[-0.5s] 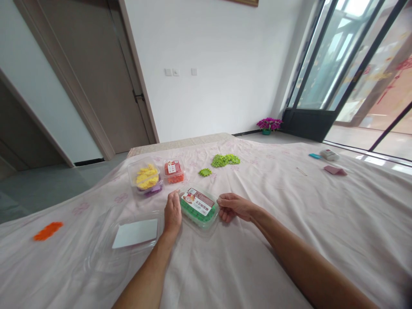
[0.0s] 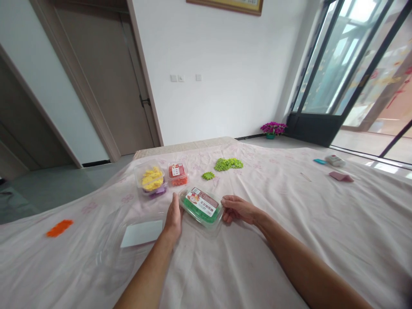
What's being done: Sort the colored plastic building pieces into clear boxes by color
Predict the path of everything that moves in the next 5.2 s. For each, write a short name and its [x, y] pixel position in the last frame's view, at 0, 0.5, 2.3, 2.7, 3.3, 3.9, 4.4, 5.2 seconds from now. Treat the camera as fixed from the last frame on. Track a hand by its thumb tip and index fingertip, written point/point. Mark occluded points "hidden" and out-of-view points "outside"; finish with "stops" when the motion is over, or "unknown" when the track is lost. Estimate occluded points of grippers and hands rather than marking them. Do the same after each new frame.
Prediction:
clear labeled box of green pieces: [202, 209] [203, 207] [181, 171] [179, 169] stops
clear lid with white label: [142, 233] [142, 233] [142, 233] [142, 233] [142, 233] [142, 233] [184, 240] [217, 228]
clear plastic box: [113, 256] [113, 256] [113, 256] [113, 256] [113, 256] [113, 256] [162, 225] [189, 178]
left hand: [176, 192]/[187, 191] [186, 193]/[187, 188] [177, 164]/[177, 166] [168, 161]/[172, 162] [176, 181]/[177, 181] [133, 210]/[129, 194] [159, 200]/[159, 187] [155, 184]/[150, 173]
right hand: [220, 202]/[225, 207] [218, 199]/[217, 205] [215, 204]/[214, 203] [215, 205]/[214, 203] [215, 206]/[213, 204] [214, 208]/[213, 205] [217, 202]/[207, 200] [212, 205]/[206, 182]

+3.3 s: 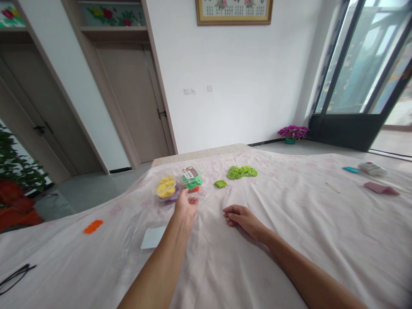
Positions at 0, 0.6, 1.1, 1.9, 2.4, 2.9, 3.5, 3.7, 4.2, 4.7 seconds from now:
clear lid with white label: [153, 238] [153, 238] [195, 244] [221, 234] [215, 242] [213, 239] [214, 223] [214, 222] [206, 224] hidden
clear plastic box: [133, 251] [133, 251] [176, 228] [193, 192] [214, 195] [262, 162] [242, 163] [233, 165] [227, 186] [214, 198]
yellow-lime toothed ring: hidden hidden hidden hidden hidden hidden hidden hidden [249, 199] [247, 219]
small solid lime toothed piece: [221, 184] [221, 184] [221, 184] [221, 184] [221, 184] [221, 184] [221, 184] [221, 184] [206, 199] [203, 203]
left hand: [189, 189]/[190, 189] [152, 215]/[148, 200] [173, 207]/[174, 195] [170, 192]/[166, 182] [193, 195]/[200, 192] [207, 218]/[206, 210] [207, 213]/[208, 209] [207, 213]/[207, 209] [199, 208]/[198, 207] unknown
right hand: [226, 216]/[225, 214] [225, 218]/[224, 215] [228, 212]/[218, 209] [222, 215]/[217, 191] [227, 202]/[223, 193] [273, 171]/[278, 162] [258, 170]/[256, 159] [250, 171]/[246, 159] [254, 189]/[237, 178] [231, 191]/[216, 180]

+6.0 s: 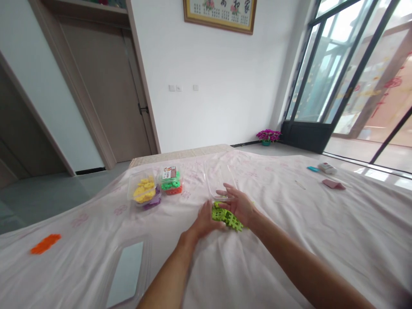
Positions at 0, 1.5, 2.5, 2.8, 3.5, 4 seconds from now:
clear plastic box: [221, 187] [192, 234] [190, 238] [189, 238] [191, 238] [194, 239]
large solid lime toothed piece: hidden [212, 190] [185, 225] stops
lime lattice piece: hidden [211, 216] [209, 216] [210, 218] [206, 201] [194, 236]
left hand: [224, 226]/[214, 197] [177, 208]/[176, 200] [172, 212]/[172, 203] [174, 210]/[175, 205] [175, 211]/[177, 205] [177, 211]/[181, 205]
right hand: [226, 189]/[225, 185] [218, 189]/[214, 184] [210, 210]/[208, 208] [213, 215]/[209, 212] [211, 201]/[212, 197] [197, 216]/[197, 220]

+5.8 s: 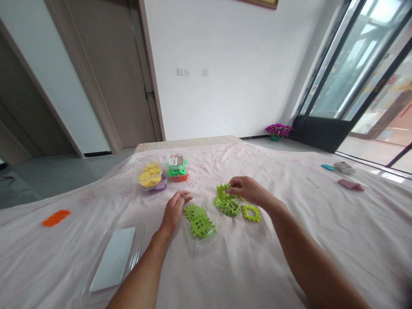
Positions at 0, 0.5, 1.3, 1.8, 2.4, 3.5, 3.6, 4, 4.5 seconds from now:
lime lattice piece: [224, 192] [197, 210] stops
lime openwork toothed piece: [230, 206] [230, 206] [230, 206] [225, 206] [218, 195] [205, 228] stops
right hand: [228, 192]/[231, 194] [206, 201]/[205, 196] [230, 197]/[227, 197] [230, 215]/[226, 202] [217, 192]/[220, 190] [250, 215]/[242, 205] [251, 216]/[242, 207] [240, 204]/[237, 206] [250, 211]/[238, 208]

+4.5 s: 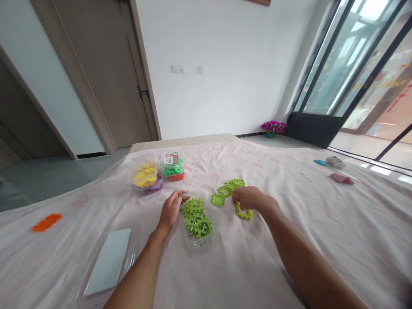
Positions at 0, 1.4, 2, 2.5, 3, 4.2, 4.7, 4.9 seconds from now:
lime openwork toothed piece: [200, 225] [200, 225] [200, 225] [200, 225] [200, 225] [201, 232] stops
small solid lime toothed piece: [218, 200] [210, 184] [189, 205] [192, 204] [195, 205] [181, 197] [185, 198] [185, 199]
right hand: [246, 208]/[234, 205] [213, 186]/[211, 184] [202, 213]/[193, 208] [207, 197]/[202, 193] [203, 207]/[202, 206] [193, 223]/[188, 220] [195, 218]/[197, 220] [195, 218]/[196, 219]

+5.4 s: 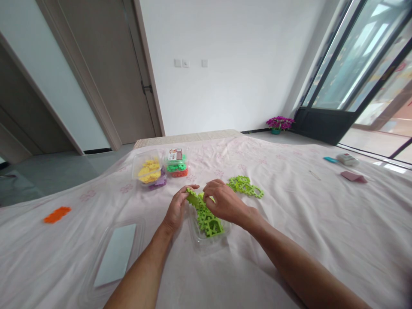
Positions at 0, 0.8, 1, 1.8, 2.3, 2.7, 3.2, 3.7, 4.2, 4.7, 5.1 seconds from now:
clear plastic box: [209, 225] [208, 226] [208, 222] [204, 213] [203, 212] [202, 213] [200, 213] [200, 212] [204, 212] stops
yellow-lime toothed ring: hidden [203, 206] [199, 196] stops
small lime grid piece: [228, 188] [228, 188] [228, 188] [228, 189] [216, 182] [195, 202] [191, 210] [192, 211] [195, 213] stops
left hand: [191, 195]/[195, 197] [195, 203]/[197, 189] [194, 203]/[196, 188] [186, 191]/[187, 185] [188, 191]/[188, 186] unknown
right hand: [209, 199]/[205, 205] [204, 205]/[193, 207] [226, 182]/[219, 181] [229, 195]/[224, 187] [221, 183]/[215, 175] [204, 209]/[196, 196] [199, 212]/[191, 210] [201, 219]/[192, 217] [241, 181]/[239, 175] [245, 190]/[243, 181] [246, 188]/[240, 186]

